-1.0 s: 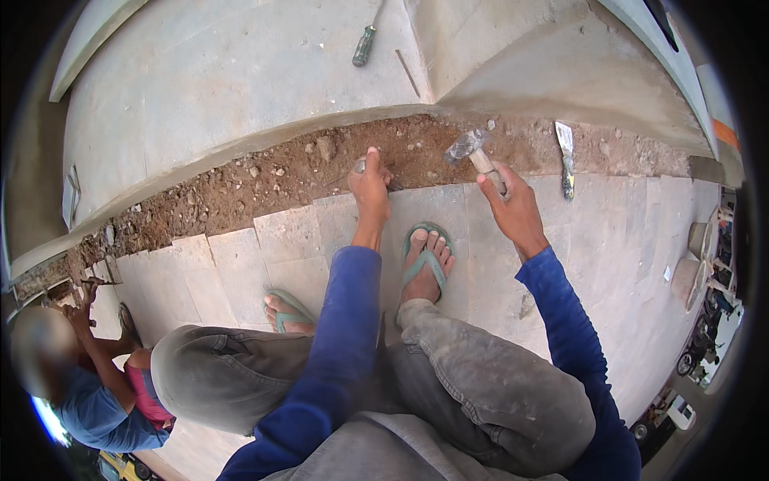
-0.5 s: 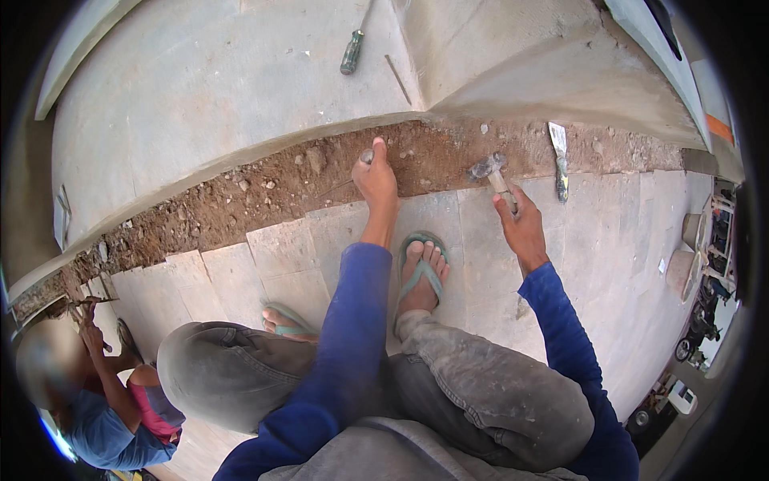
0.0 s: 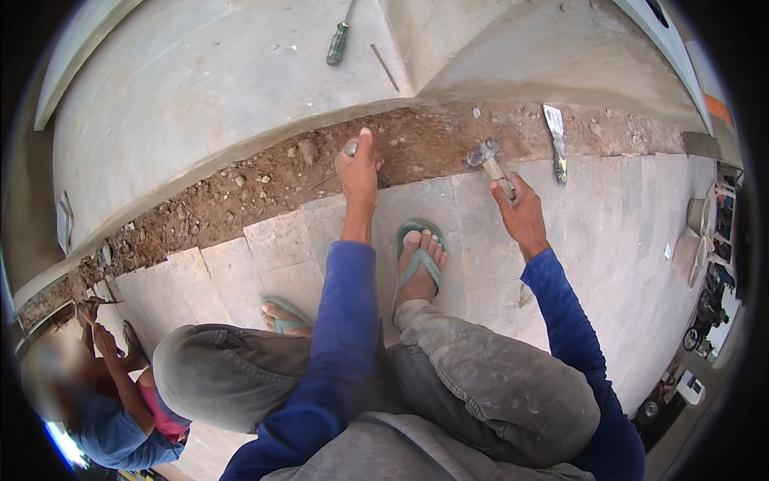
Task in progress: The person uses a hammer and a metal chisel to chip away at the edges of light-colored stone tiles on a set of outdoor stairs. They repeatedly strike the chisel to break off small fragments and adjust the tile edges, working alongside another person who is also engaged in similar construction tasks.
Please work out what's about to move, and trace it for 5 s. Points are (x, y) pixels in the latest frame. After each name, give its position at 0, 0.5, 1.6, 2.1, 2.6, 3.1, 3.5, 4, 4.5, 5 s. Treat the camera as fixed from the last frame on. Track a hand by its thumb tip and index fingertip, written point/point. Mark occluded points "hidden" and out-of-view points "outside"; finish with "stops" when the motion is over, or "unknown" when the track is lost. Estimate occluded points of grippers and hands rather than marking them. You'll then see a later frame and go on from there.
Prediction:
hammer with wooden handle: (493, 168) (434, 200) (510, 155) (528, 164) stops
metal chisel: (352, 149) (293, 161) (292, 183) (396, 185) (419, 145) (476, 104) (479, 108) (498, 111) stops
thin metal wire: (321, 183) hidden (327, 181) (390, 149) (376, 163) (331, 175) hidden hidden hidden hidden
left hand: (365, 129)/(368, 154) (298, 134)/(310, 159) (302, 184)/(301, 181) (397, 160)/(391, 171) (379, 168)/(372, 169) (327, 187)/(320, 186) (307, 173)/(307, 163) (396, 142)/(407, 123) (446, 157)/(458, 150) (417, 144)/(421, 141)
right hand: (493, 184)/(502, 175) (441, 216)/(445, 193) (510, 164)/(516, 146) (411, 199)/(413, 175) (436, 160)/(434, 145) (488, 114)/(490, 104) (479, 113)/(480, 105) (433, 124)/(438, 117) (464, 170)/(467, 171) (445, 155)/(449, 153)

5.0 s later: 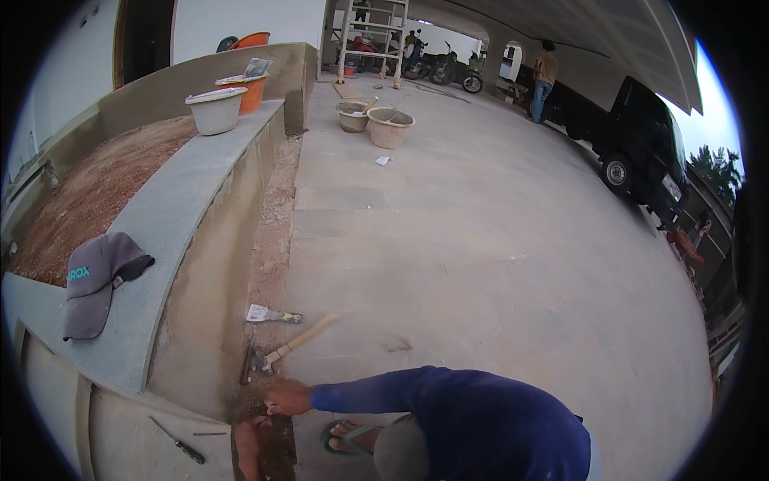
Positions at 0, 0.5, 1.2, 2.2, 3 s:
left hand: (267, 426)/(265, 422) (253, 410)/(241, 402) (278, 421)/(273, 420) (216, 439)/(214, 445) (252, 410)/(243, 409)
right hand: (273, 413)/(273, 408) (298, 402)/(296, 398) (298, 414)/(298, 407) (276, 350)/(271, 345) (282, 332)/(278, 318)

